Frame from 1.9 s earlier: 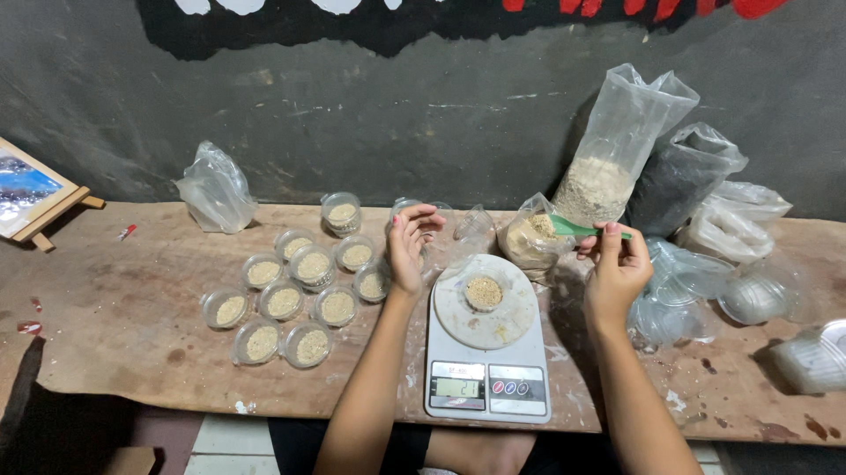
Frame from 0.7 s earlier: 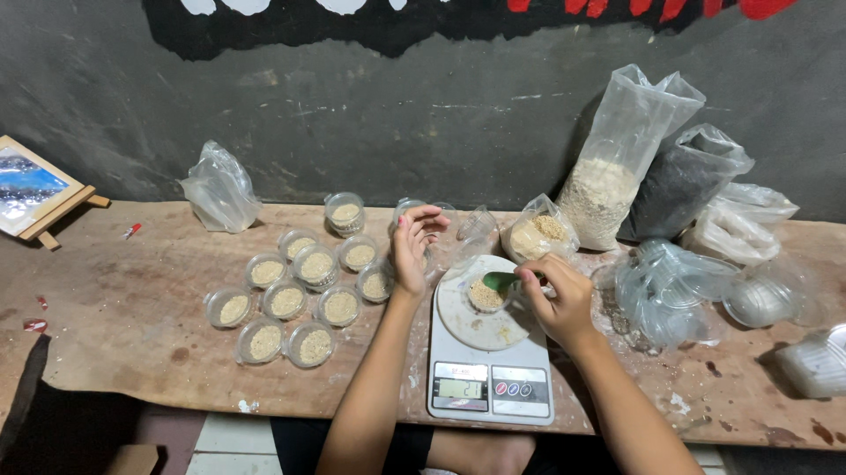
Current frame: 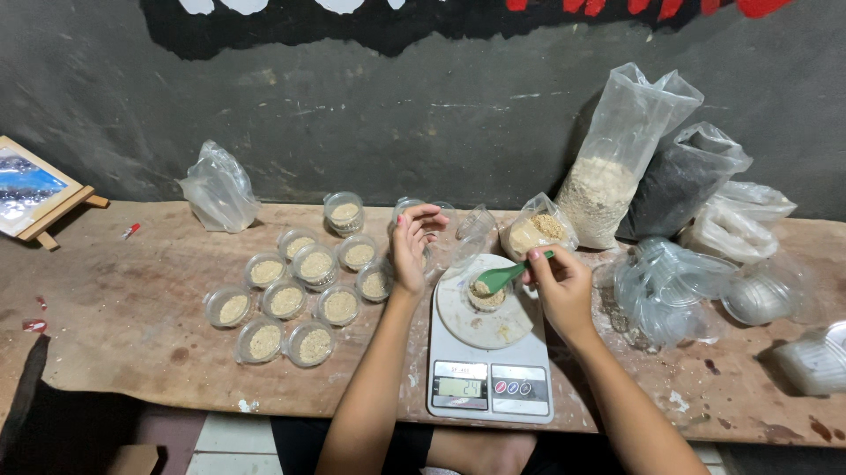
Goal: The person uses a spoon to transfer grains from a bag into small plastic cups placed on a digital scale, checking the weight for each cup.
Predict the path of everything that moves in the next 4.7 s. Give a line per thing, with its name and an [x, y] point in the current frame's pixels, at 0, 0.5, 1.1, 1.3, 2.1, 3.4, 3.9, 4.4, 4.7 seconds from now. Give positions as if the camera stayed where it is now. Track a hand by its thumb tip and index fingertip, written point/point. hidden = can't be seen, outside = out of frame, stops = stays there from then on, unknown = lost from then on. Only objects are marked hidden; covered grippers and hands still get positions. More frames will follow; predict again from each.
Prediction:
green plastic spoon: [509, 272] [566, 239] [556, 231] [559, 235] [551, 239] stops
small clear lidded cup: [486, 294] [486, 294] [486, 294] [487, 290] [495, 254] [505, 271] stops
left hand: [398, 214]/[434, 207] [398, 214]/[435, 207] [482, 323]/[465, 218] [486, 323]/[477, 232] [492, 280]/[459, 209] [511, 289]/[504, 253] stops
right hand: [532, 250]/[521, 259] [602, 227]/[586, 233] [577, 228]/[569, 228] [579, 229]/[579, 222] [527, 277]/[554, 232] [502, 281]/[503, 258] [507, 283]/[509, 252] [512, 283]/[500, 260] [510, 282]/[502, 260]

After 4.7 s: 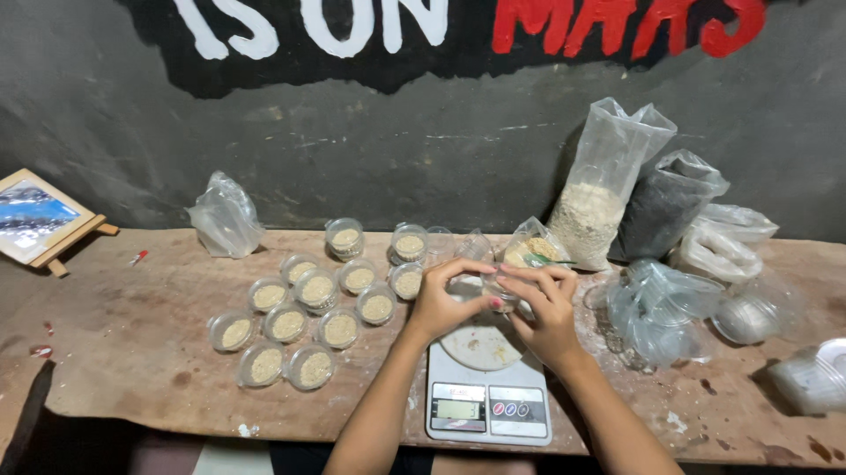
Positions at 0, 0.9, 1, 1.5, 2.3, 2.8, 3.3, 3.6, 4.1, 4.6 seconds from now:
small clear lidded cup: [500, 290] [369, 369] [366, 368] [365, 356] [344, 357] stops
small clear lidded cup: hidden hidden hidden hidden hidden hidden hidden hidden [615, 385] [479, 270]
left hand: [505, 303]/[496, 272] [381, 387]/[363, 380] [373, 389]/[361, 380] [365, 378]/[366, 362] [336, 389]/[330, 363] [345, 388]/[326, 361] [344, 385]/[332, 362] [345, 384]/[338, 363] [351, 385]/[345, 373] [500, 311]/[470, 221]
right hand: [505, 301]/[496, 280] [533, 286]/[542, 273] [530, 284]/[539, 273] [544, 287]/[550, 274] [680, 365]/[667, 345] [670, 296]/[676, 278] [694, 291]/[686, 287] [703, 298]/[692, 289] [645, 370]/[636, 354] [501, 270]/[500, 252]

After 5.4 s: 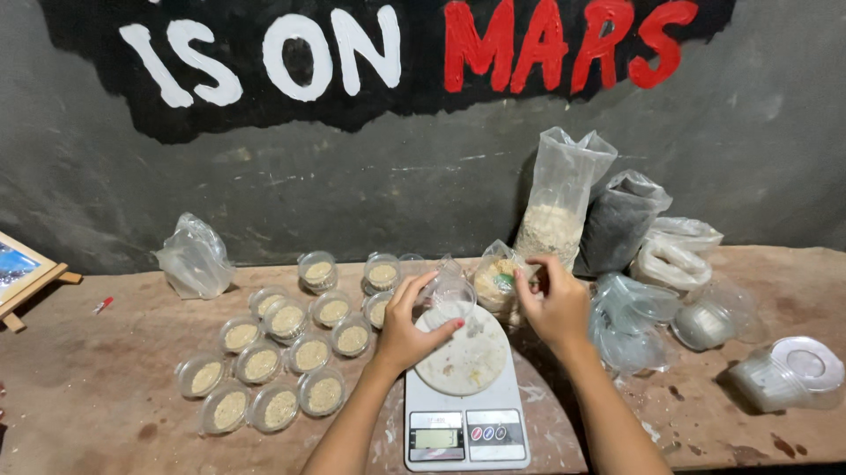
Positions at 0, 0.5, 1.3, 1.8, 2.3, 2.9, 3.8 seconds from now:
green plastic spoon: [510, 280] [517, 273] [531, 263] [502, 287] [519, 264] [523, 267] [528, 272]
small clear lidded cup: [451, 298] [456, 319] [457, 317] [461, 313] [458, 308] [456, 309] [464, 319]
left hand: [465, 323]/[439, 274] [472, 336]/[451, 279] [469, 335]/[443, 280] [473, 334]/[438, 267] [472, 327]/[434, 267] [465, 325]/[433, 263] [473, 341]/[444, 273]
right hand: [517, 271]/[527, 265] [528, 263]/[518, 270] [556, 254]/[540, 253] [524, 274]/[510, 279] [553, 273]/[532, 268] [533, 266]/[522, 282] [556, 260]/[537, 264]

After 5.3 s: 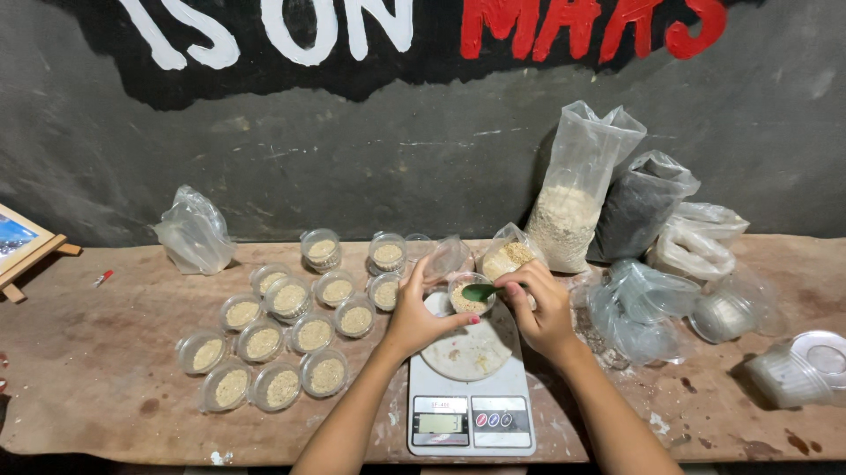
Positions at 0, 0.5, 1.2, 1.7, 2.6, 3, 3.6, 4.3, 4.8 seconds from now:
green plastic spoon: [489, 290] [530, 262] [509, 269] [537, 256] [521, 272] [481, 303] stops
small clear lidded cup: [471, 296] [468, 297] [468, 295] [467, 317] stops
left hand: [484, 324]/[444, 253] [477, 328]/[441, 255] [481, 327]/[441, 257] [474, 351]/[458, 259] [364, 263]/[406, 238] [371, 264]/[407, 239] [378, 263]/[408, 240] stops
right hand: [508, 283]/[495, 286] [553, 249]/[540, 259] [537, 271]/[520, 271] [572, 261]/[549, 259] [556, 277]/[534, 274] [494, 301]/[482, 304] [499, 281]/[489, 295] [494, 279]/[484, 293] [504, 275]/[491, 285]

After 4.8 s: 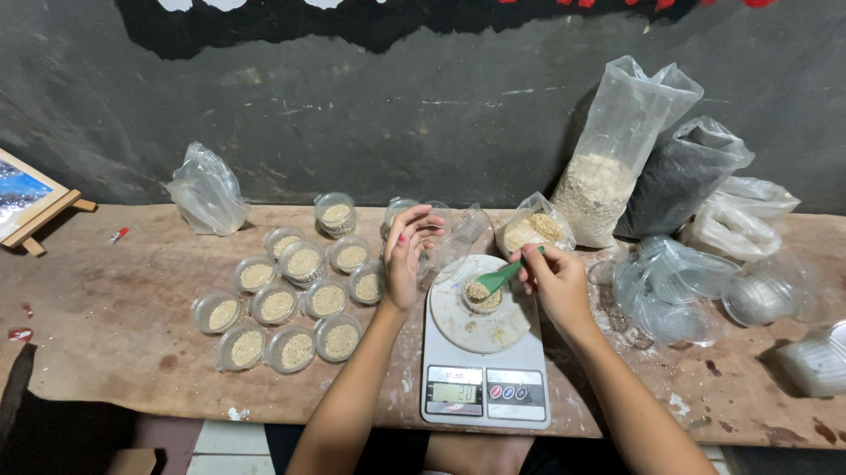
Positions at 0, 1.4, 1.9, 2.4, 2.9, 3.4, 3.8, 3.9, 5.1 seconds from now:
green plastic spoon: [502, 274] [565, 223] [569, 221] [571, 221] [573, 206] [564, 204] [536, 207] [532, 201] [495, 237]
small clear lidded cup: [482, 296] [482, 296] [477, 274] [481, 265] [491, 280] [496, 286] [498, 283] [497, 279] [488, 275]
left hand: [401, 231]/[426, 207] [453, 268]/[434, 203] [480, 307]/[448, 215] [479, 299]/[450, 208] [494, 317]/[471, 231] [494, 317]/[486, 238] [495, 309]/[492, 247] [495, 307]/[493, 255] [475, 282]/[486, 252]
right hand: [526, 248]/[511, 259] [598, 225]/[578, 224] [611, 228]/[588, 226] [610, 228]/[589, 224] [603, 228]/[587, 214] [586, 229]/[573, 215] [557, 241]/[541, 232] [523, 277]/[533, 229] [497, 285]/[504, 262]

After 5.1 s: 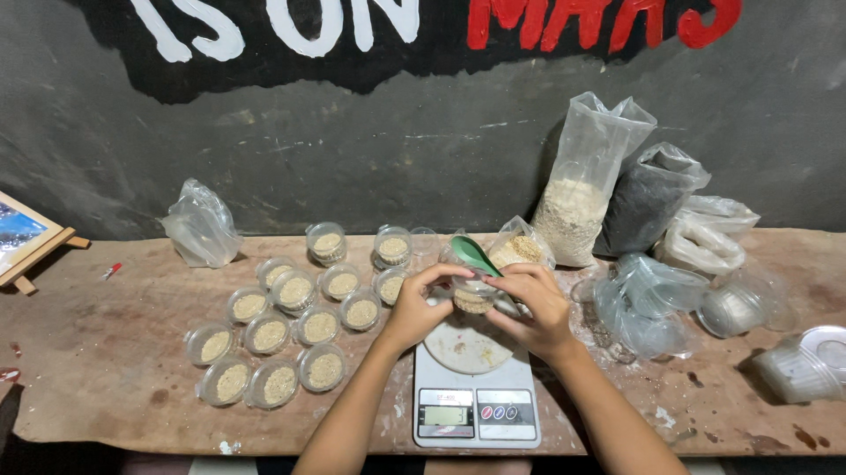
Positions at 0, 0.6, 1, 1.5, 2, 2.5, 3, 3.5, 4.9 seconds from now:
green plastic spoon: [478, 259] [480, 247] [472, 257] [501, 229] [497, 233] [502, 232] [482, 288] [464, 343] [454, 340]
small clear lidded cup: [473, 294] [471, 292] [469, 293] [405, 257] [341, 261] [340, 268] [340, 275] stops
left hand: [462, 302]/[471, 273] [466, 303]/[473, 269] [460, 298]/[471, 272] [439, 267]/[401, 227] [365, 263]/[348, 246] [369, 260]/[350, 238] [477, 301]/[481, 269] [476, 300]/[478, 289] [464, 287]/[464, 279]
right hand: [483, 304]/[489, 281] [480, 302]/[487, 274] [481, 300]/[483, 279] [482, 294]/[504, 258] [487, 287]/[502, 259] [499, 285]/[504, 259] [501, 299]/[485, 291] [574, 305]/[564, 297] [670, 275]/[671, 279]

